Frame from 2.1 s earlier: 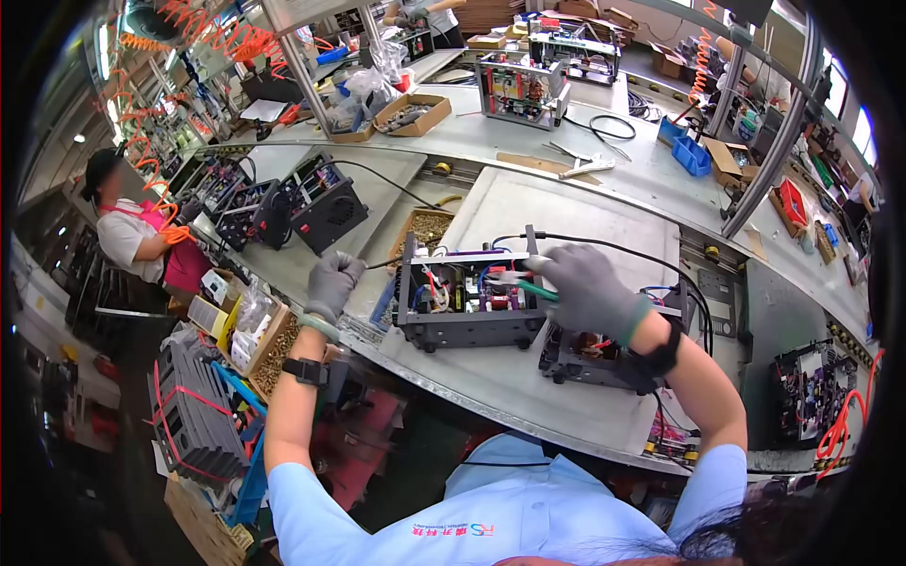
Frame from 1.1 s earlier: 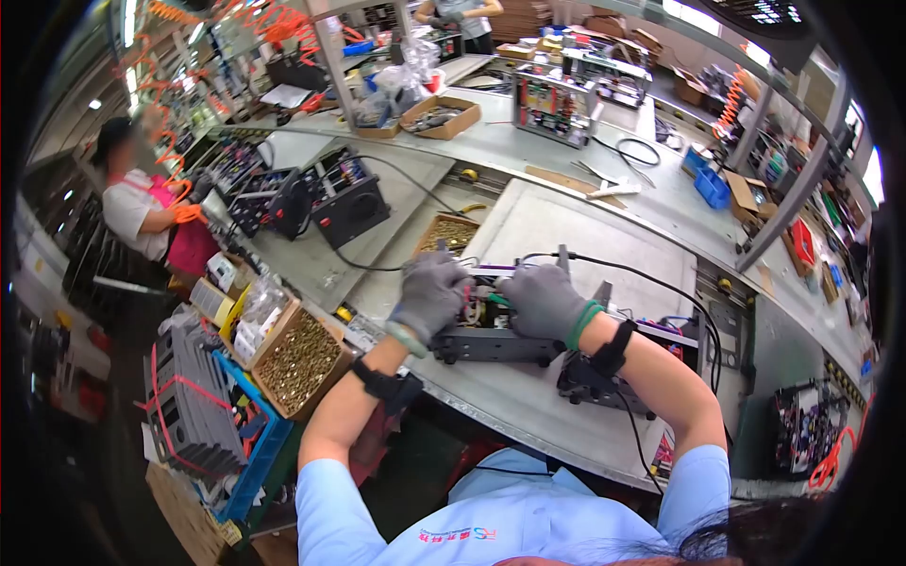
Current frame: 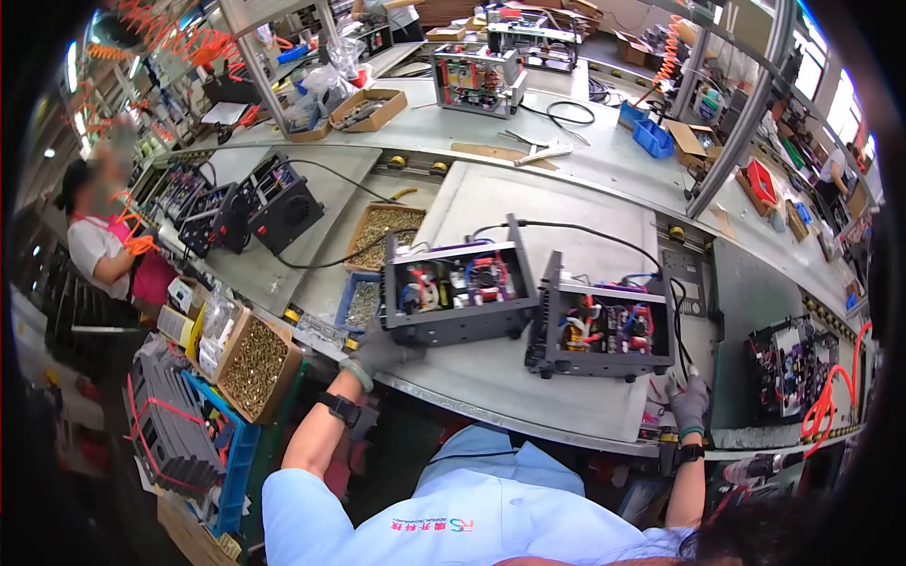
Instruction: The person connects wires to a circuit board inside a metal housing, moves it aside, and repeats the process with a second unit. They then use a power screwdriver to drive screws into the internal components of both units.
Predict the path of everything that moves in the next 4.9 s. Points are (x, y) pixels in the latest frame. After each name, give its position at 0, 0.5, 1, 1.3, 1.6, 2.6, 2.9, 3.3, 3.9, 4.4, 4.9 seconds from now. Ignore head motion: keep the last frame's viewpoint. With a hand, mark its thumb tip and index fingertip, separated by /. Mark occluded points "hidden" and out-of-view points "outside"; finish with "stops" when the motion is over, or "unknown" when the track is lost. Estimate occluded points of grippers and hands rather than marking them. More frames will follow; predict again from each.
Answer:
black metal housing with circuit board: (456, 290) (488, 302) stops
black metal housing with circuit board: (604, 327) (623, 336) (625, 329) stops
pneumatic screwdriver with orange coiled hose: (757, 467) hidden hidden hidden hidden (778, 449) (739, 451) (728, 445) (690, 423) (669, 441) (680, 368)
white conveyor pallet board: (527, 290) (543, 298) stops
left hand: (421, 355)/(408, 327) (436, 311)/(417, 274) (391, 314)/(389, 291) (264, 360)/(263, 357) (281, 358)/(274, 339) (513, 265)/(510, 264) (482, 299)/(478, 303) unknown
right hand: (672, 387)/(692, 370) (624, 373)/(640, 351) (634, 371)/(651, 349) (691, 387)/(703, 372) (667, 410)/(674, 390) (759, 452)/(769, 449) (723, 440)/(737, 428) unknown

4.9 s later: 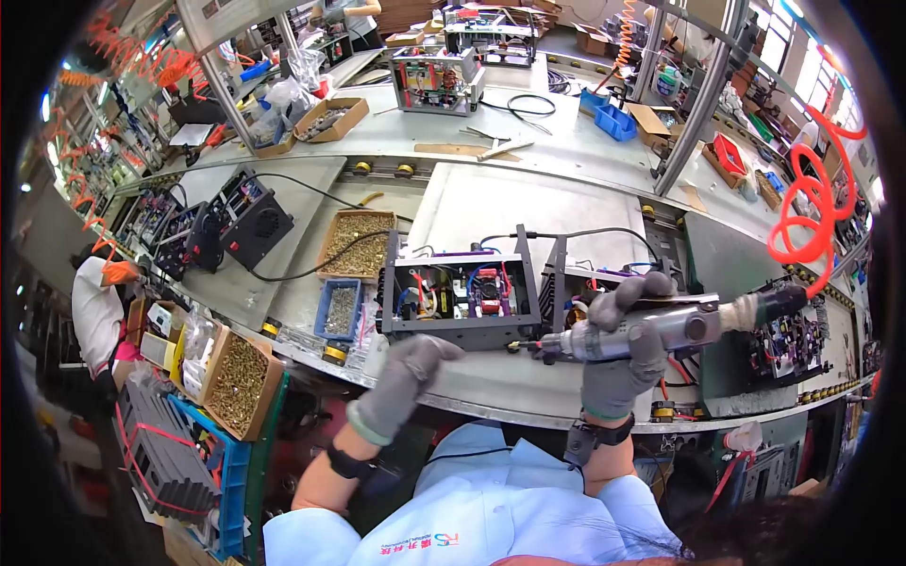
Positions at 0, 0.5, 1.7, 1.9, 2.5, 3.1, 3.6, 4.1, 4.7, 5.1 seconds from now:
pneumatic screwdriver with orange coiled hose: (661, 327) (657, 327) (630, 307) (620, 306) (624, 297) (571, 215) (491, 204) (451, 196) (619, 354) (630, 373)
left hand: (434, 335)/(457, 348) (409, 282)/(414, 278) (444, 291)/(457, 285) (444, 287)/(449, 289) (430, 304)/(437, 284) (434, 295)/(432, 287) (436, 292)/(433, 286) (363, 269)/(366, 253) (486, 364)/(503, 369) (471, 370)/(494, 372)
right hand: (642, 335)/(651, 278) (632, 333)/(639, 286) (596, 311)/(607, 277) (586, 311)/(596, 279) (590, 303)/(598, 272) (512, 223)/(532, 190) (443, 223)/(451, 197) (419, 227)/(424, 207) (554, 367)/(570, 320) (577, 388)/(599, 331)

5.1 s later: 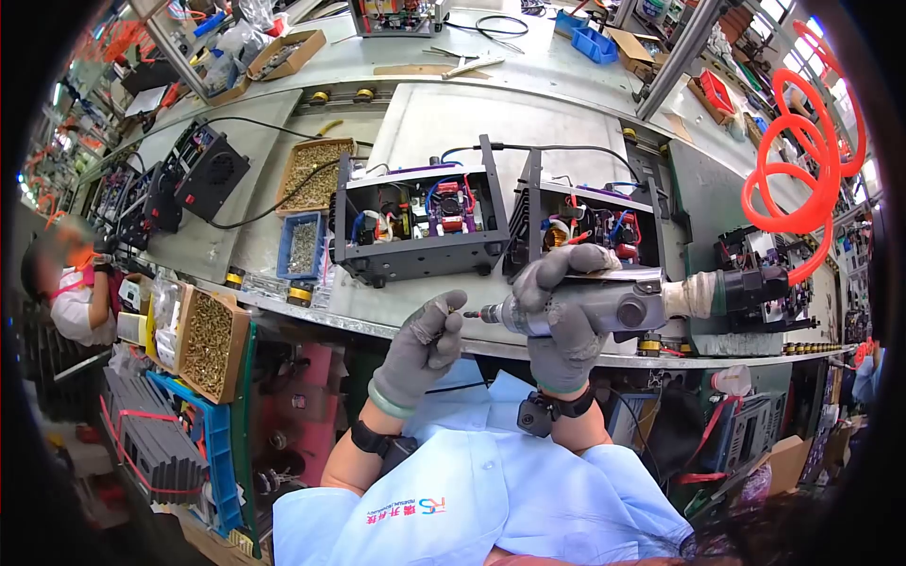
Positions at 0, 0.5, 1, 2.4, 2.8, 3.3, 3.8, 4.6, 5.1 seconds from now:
pneumatic screwdriver with orange coiled hose: (623, 304) (628, 322) (670, 274) (524, 169) (454, 190) (415, 158) (666, 216) (678, 268) (749, 339)
left hand: (436, 299)/(462, 301) (441, 283)/(469, 281) (401, 263)/(410, 266) (388, 244)/(391, 248) (406, 249)/(408, 240) (402, 235)/(397, 227) (388, 189)/(382, 181) (389, 182)/(386, 165) (585, 304)/(594, 316)
right hand: (559, 321)/(583, 250) (547, 329)/(583, 255) (632, 293)/(645, 208) (457, 192)/(476, 150) (395, 222)/(395, 191) (372, 193)/(376, 162) (582, 243)/(598, 178) (613, 283)/(628, 231) (720, 329)/(743, 286)

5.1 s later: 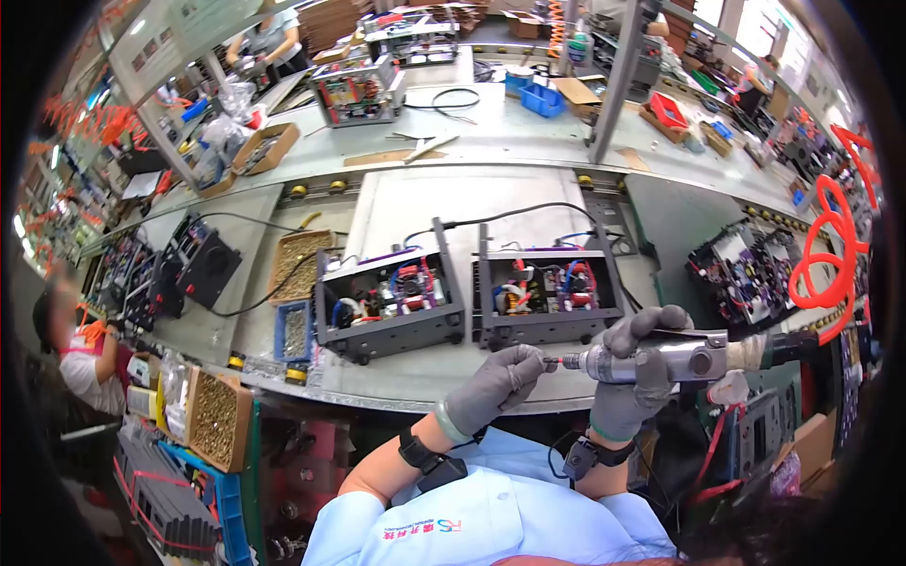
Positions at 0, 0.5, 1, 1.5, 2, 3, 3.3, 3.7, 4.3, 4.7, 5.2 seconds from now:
pneumatic screwdriver with orange coiled hose: (684, 357) (697, 367) (715, 348) (735, 349) (743, 352) (687, 251) (642, 225) (602, 206) (623, 209) (690, 350) (686, 359)
left hand: (535, 356)/(549, 365) (540, 337)/(568, 352) (557, 336)/(573, 369) (545, 304)/(555, 309) (532, 287)/(508, 250) (524, 286)/(525, 279) (531, 288)/(530, 283) (528, 286)/(527, 279) (472, 313)/(481, 293) (548, 373)/(562, 377) (523, 346)/(543, 358)
right hand: (646, 356)/(670, 308) (656, 370)/(678, 320) (680, 367)/(699, 314) (711, 353)/(730, 300) (724, 351)/(734, 311) (654, 241)/(659, 220) (598, 219)/(616, 202) (560, 217)/(572, 197) (571, 225)/(586, 195) (662, 365)/(659, 310) (645, 374)/(660, 318)

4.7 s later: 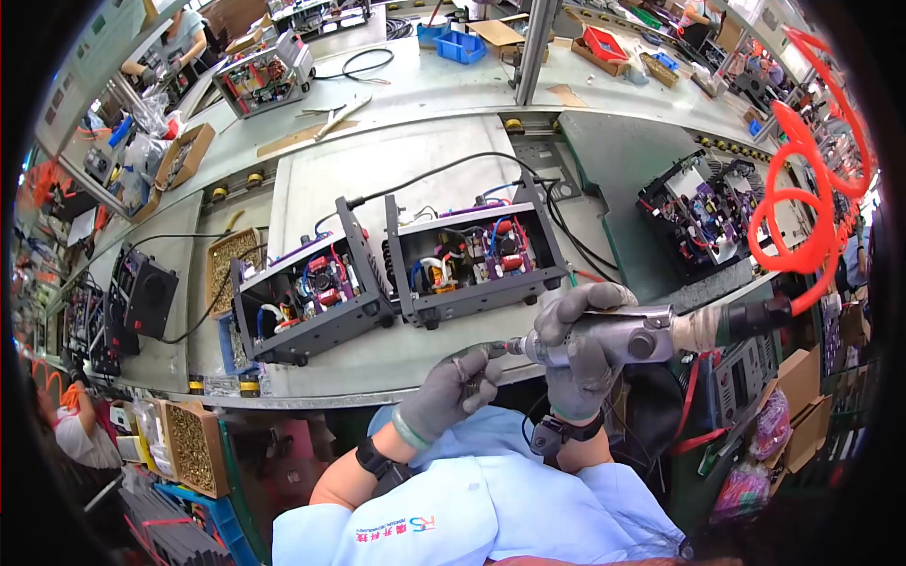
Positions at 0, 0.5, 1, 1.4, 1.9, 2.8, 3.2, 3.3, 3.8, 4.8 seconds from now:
pneumatic screwdriver with orange coiled hose: (640, 335) (634, 350) (636, 381) (635, 373) (696, 339) (692, 294) (617, 237) (599, 236) (490, 212) (693, 280)
left hand: (483, 354)/(501, 355) (445, 332)/(473, 340) (455, 326)/(480, 351) (450, 317)/(487, 316) (441, 280)/(431, 277) (447, 285)/(440, 282) (449, 282)/(449, 289) (450, 286)/(449, 288) (469, 285)/(471, 270) (490, 232)/(465, 224)
right hand: (603, 359)/(596, 284) (580, 375)/(597, 297) (567, 409)/(586, 338) (572, 370)/(607, 308) (683, 340)/(714, 268) (653, 290)/(669, 240) (573, 238)/(580, 203) (552, 238)/(562, 205) (452, 241)/(464, 207) (622, 288)/(633, 228)

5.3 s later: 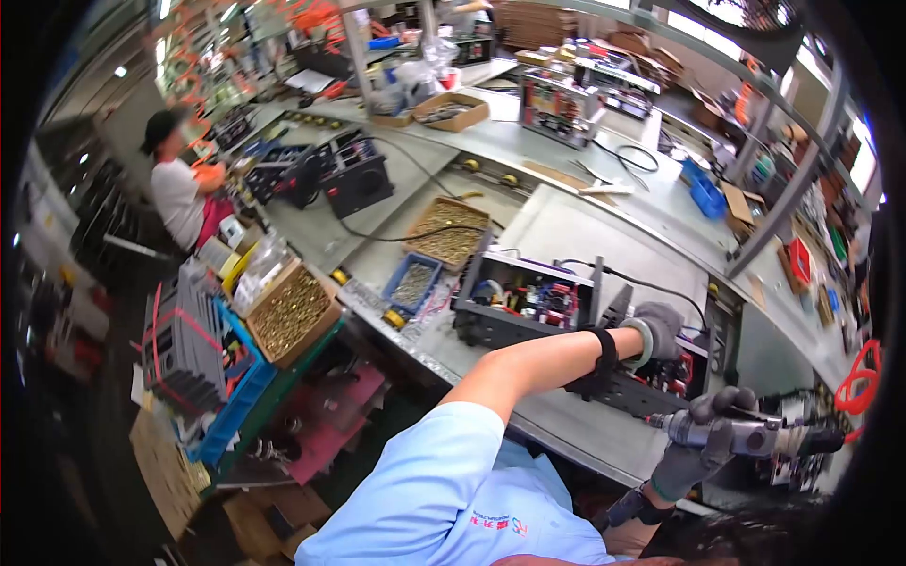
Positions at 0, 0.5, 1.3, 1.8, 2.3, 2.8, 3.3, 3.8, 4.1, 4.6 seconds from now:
pneumatic screwdriver with orange coiled hose: (743, 433) (582, 381) (590, 404) (581, 392) (610, 260) (620, 280) (605, 233) (514, 165) (493, 166) (495, 168)
left hand: (674, 354)/(667, 334) (341, 262)/(346, 256) (421, 292)/(416, 287) (419, 283)/(409, 287) (432, 269)/(455, 272) (477, 276)/(493, 288) (460, 250)/(475, 251) (481, 283)/(473, 252) stops
right hand: (722, 424)/(744, 390) (545, 388)/(561, 366) (549, 397)/(570, 377) (548, 391)/(565, 370) (541, 283)/(557, 213) (563, 298)/(577, 239) (538, 233)/(553, 203) (479, 184)/(489, 162) (459, 186)/(471, 177) (462, 189)/(473, 179)

